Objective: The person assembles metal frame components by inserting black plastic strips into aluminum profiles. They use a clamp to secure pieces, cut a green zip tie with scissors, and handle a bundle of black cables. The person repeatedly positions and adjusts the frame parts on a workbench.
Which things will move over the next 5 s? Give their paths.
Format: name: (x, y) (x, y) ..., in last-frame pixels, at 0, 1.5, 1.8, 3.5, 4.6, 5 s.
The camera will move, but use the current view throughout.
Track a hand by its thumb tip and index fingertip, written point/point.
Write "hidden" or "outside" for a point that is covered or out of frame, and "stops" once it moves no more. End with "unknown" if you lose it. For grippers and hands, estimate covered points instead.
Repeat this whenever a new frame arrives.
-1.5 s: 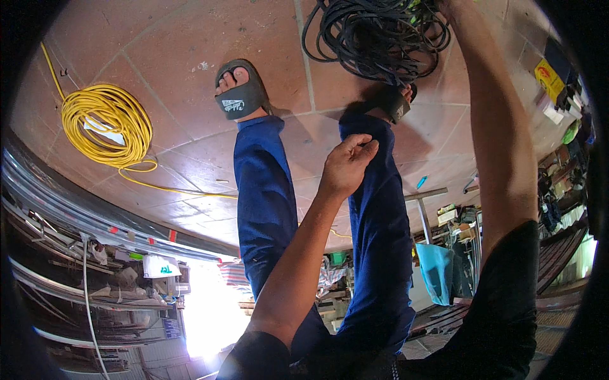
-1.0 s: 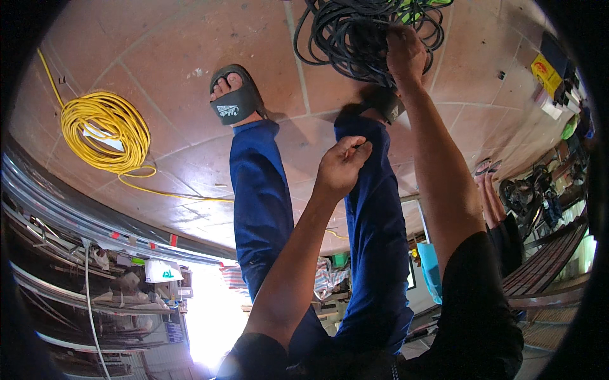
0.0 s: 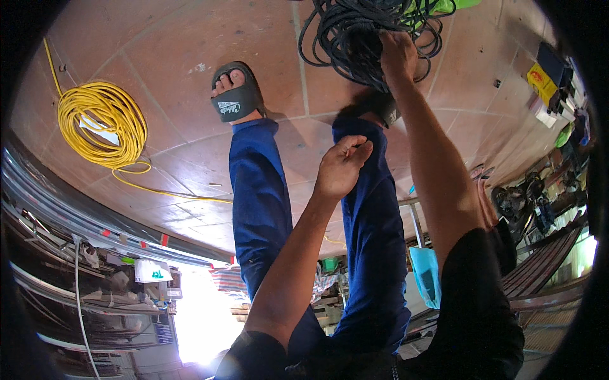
right hand: (379, 33)/(386, 35) outside unknown

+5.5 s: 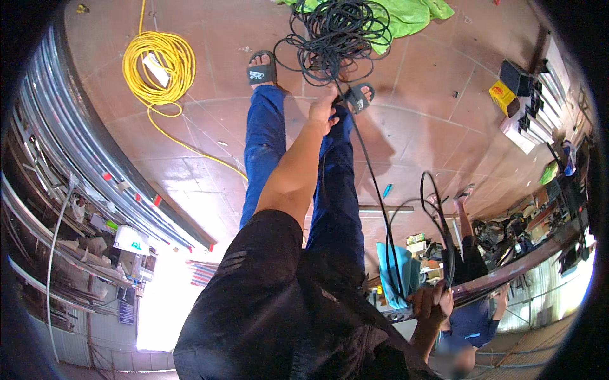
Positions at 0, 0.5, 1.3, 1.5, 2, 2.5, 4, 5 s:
tangled black rubber seal strip: (333, 38) (337, 34) (344, 47) (342, 53) (344, 43) (386, 51) hidden outside
left hand: (335, 87)/(333, 97) (310, 68)/(310, 70) (305, 81)/(320, 77) (326, 89)/(330, 90) (339, 96)/(332, 98) unknown
right hand: (447, 288)/(432, 298) (476, 264)/(465, 269) (381, 99)/(370, 94) (363, 100)/(358, 94) (342, 97)/(334, 101) (356, 97)/(358, 99) (417, 164)/(402, 155) (447, 367)/(434, 349)

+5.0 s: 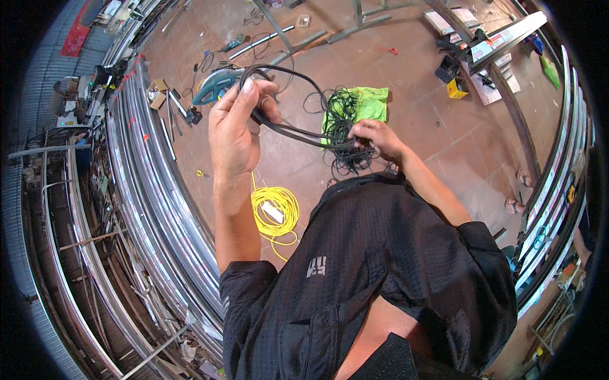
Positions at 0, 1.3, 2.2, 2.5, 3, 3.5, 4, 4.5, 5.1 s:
tangled black rubber seal strip: (343, 133) (372, 141) (425, 130) (433, 122) (456, 96) (490, 98) (474, 104) (459, 87) (455, 41)
teal-handled scissors: hidden (542, 237) (542, 237) (542, 237) (542, 237) (531, 241) (560, 229) (554, 136) (523, 73)
left hand: (246, 84)/(271, 84) (343, 166)/(344, 167) (412, 98)/(407, 95) (431, 81)/(426, 80) (467, 92)/(463, 93) (488, 96)/(485, 99) (492, 92)/(487, 95) (475, 69)/(466, 72) (496, 55)/(497, 64)
right hand: (354, 126)/(352, 131) (434, 122)/(436, 116) (508, 148)/(505, 144) (518, 152)/(514, 149) (551, 187)/(549, 188) (528, 237)/(528, 250) (558, 227)/(558, 225) (554, 136)/(543, 134) (535, 80)/(513, 84)

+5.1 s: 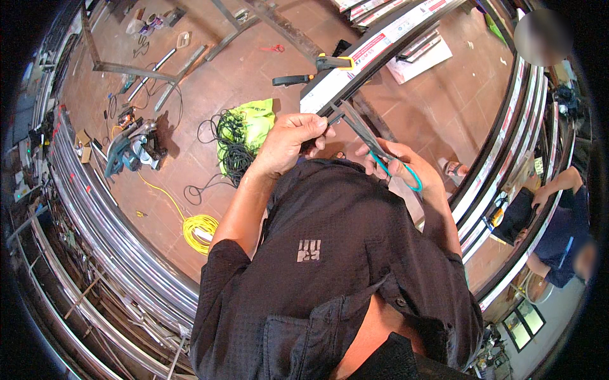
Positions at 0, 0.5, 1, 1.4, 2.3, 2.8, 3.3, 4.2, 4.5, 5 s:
tangled black rubber seal strip: (233, 152) (240, 151) (239, 153) (238, 155) (236, 157) (235, 150) (280, 166) (265, 136) stops
teal-handled scissors: (376, 147) (375, 152) (377, 157) (375, 160) (367, 164) (373, 166) (448, 210) (450, 252) stops
left hand: (325, 122)/(330, 133) (331, 129)/(332, 127) (329, 133)/(330, 129) (327, 138)/(327, 134) (321, 141)/(322, 137) (321, 142)/(320, 141) (291, 145)/(287, 149) (288, 143)/(288, 143) (289, 147)/(289, 144) (294, 142)/(292, 141)
right hand: (394, 168)/(363, 153) (382, 175)/(364, 159) (375, 182)/(365, 161) (373, 183)/(367, 162) (363, 185)/(360, 168) (365, 182)/(369, 171) (446, 192)/(446, 197) (475, 220)/(473, 222) (463, 188)/(461, 188) (436, 175)/(437, 174)

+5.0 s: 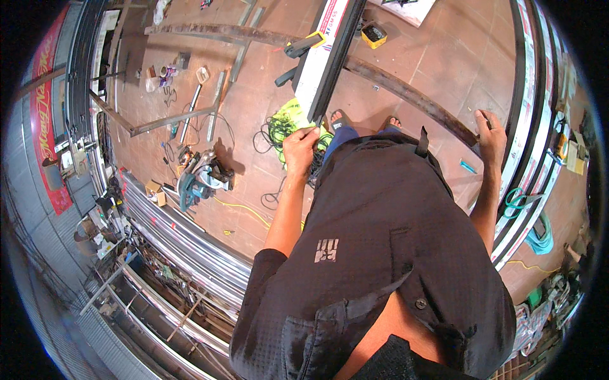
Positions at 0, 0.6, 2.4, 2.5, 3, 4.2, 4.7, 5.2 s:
tangled black rubber seal strip: (285, 133) (290, 135) (305, 122) (305, 121) (299, 135) (292, 138) (286, 152) (293, 138)
left hand: (318, 131)/(318, 130) (311, 136)/(313, 142) (301, 127)/(304, 127) (301, 128)/(304, 127) (297, 140)/(301, 140) (329, 171)/(327, 169) (302, 205)/(300, 201) (314, 153)/(315, 154)
right hand: (478, 113)/(480, 111) (464, 106)/(466, 107) (333, 56)/(341, 53) (333, 55)/(341, 52) (340, 50)/(348, 50) outside/(383, 4) (364, 21)/(375, 26) outside

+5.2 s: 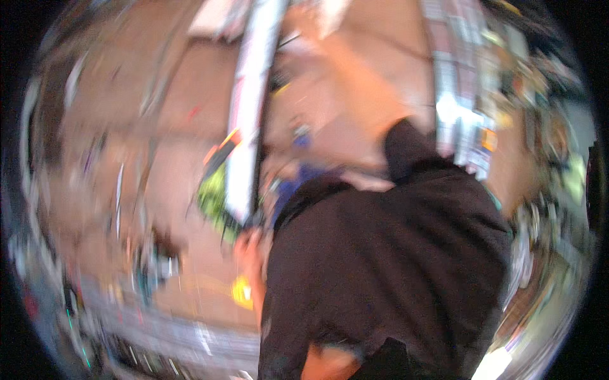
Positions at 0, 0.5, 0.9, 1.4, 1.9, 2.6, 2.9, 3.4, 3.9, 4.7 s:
tangled black rubber seal strip: (233, 223) (227, 208) (238, 199) (241, 206) (251, 210) (249, 210) (240, 214) (238, 216) (233, 214) (220, 227)
left hand: (257, 232)/(258, 231) (247, 192)/(249, 195) (247, 186)/(249, 188) (245, 184)/(247, 186) (242, 189)/(244, 190) (243, 187)/(245, 187) (244, 192)/(246, 190) (254, 228)/(256, 226) (258, 226)/(259, 225) (256, 214)/(256, 212)
right hand: (286, 35)/(292, 32) (249, 164)/(251, 127) (245, 149)/(250, 117) (255, 114)/(260, 113) (273, 42)/(276, 43) (261, 101)/(265, 100) (258, 113)/(262, 110) (282, 47)/(283, 44) (291, 2)/(296, 5) (266, 109)/(274, 109)

